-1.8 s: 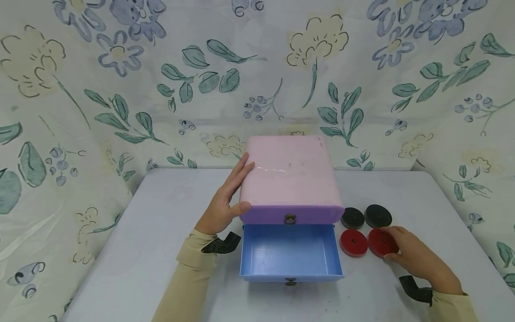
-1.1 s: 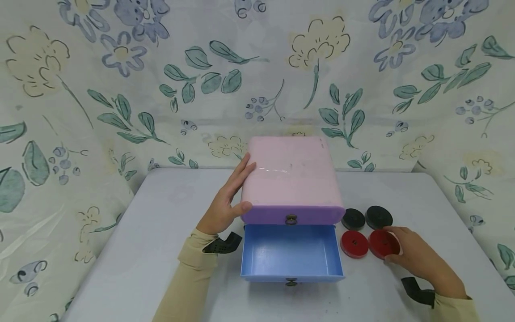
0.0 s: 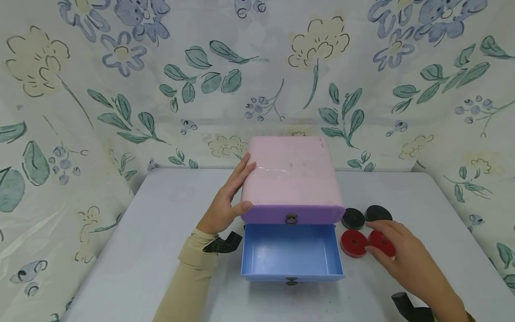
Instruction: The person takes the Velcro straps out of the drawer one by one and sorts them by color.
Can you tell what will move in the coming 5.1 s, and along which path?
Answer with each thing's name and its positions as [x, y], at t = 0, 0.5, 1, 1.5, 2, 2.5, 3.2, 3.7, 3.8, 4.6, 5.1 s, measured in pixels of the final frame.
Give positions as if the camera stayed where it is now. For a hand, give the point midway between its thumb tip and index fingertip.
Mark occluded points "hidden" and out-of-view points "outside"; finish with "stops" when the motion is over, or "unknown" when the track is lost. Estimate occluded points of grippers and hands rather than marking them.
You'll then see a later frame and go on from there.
blue plastic drawer: [292, 255] [292, 255] [292, 255] [292, 255] [292, 255] [292, 255] [291, 254] [290, 252] [290, 251] [291, 245] [291, 240]
right hand: [351, 236] [341, 248] [322, 270] [305, 289] [292, 300] [286, 300] [275, 294] [270, 283] [270, 282] [274, 264] [274, 253]

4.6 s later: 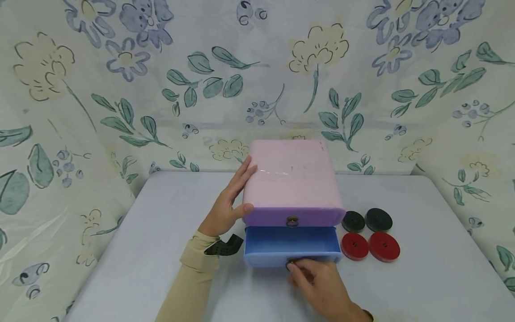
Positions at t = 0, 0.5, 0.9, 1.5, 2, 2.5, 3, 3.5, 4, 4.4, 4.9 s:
blue plastic drawer: [292, 248] [292, 242] [291, 239] [290, 237] stops
right hand: [276, 267] [275, 256] [275, 249] [274, 244] [274, 242] [274, 240] [274, 240] [278, 245] [278, 250] stops

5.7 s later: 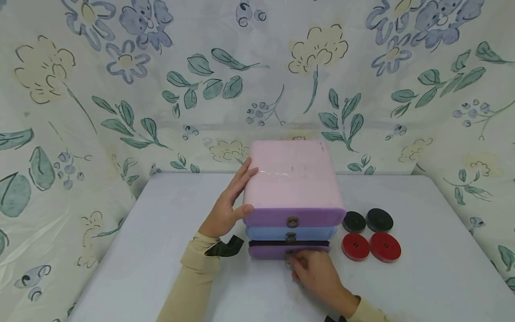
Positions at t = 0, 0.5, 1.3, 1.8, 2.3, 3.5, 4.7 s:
purple plastic drawer: [289, 250] [289, 255] [289, 261] [290, 265] stops
right hand: [277, 260] [278, 268] [277, 284] [278, 293] [278, 303] [285, 268] [282, 257]

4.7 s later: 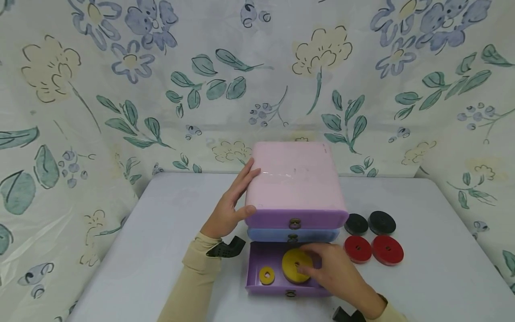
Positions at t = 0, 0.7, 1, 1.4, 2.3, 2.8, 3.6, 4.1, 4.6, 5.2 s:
large yellow Velcro roll: [298, 266] [298, 265] [298, 265] [298, 265] [296, 264] [297, 263] [306, 265] [316, 265] [329, 266] [344, 269]
right hand: [283, 258] [279, 264] [279, 263] [280, 262] [276, 262] [277, 261] [287, 263] [299, 262] [313, 263] [328, 268]

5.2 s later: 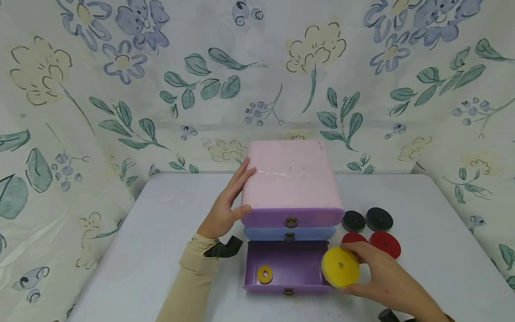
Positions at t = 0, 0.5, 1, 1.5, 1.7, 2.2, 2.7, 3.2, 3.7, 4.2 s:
large yellow Velcro roll: [340, 267] [354, 272] [362, 278] stops
right hand: [325, 266] [339, 271] [347, 277] [348, 279] [348, 280] [348, 281] [346, 281] [347, 279] [345, 270] [320, 262]

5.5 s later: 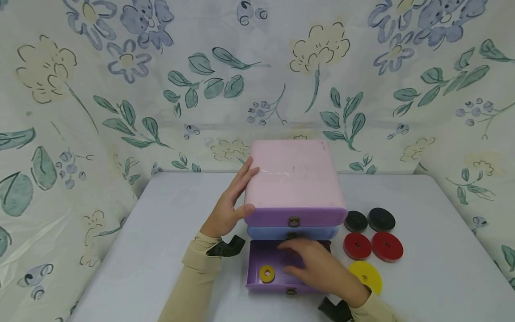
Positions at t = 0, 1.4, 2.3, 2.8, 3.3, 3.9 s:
small yellow Velcro roll: [267, 274] [267, 273] [268, 266] [269, 266] [275, 265] [287, 262]
right hand: [269, 257] [252, 271] [254, 266] [253, 264] [260, 264] [272, 260]

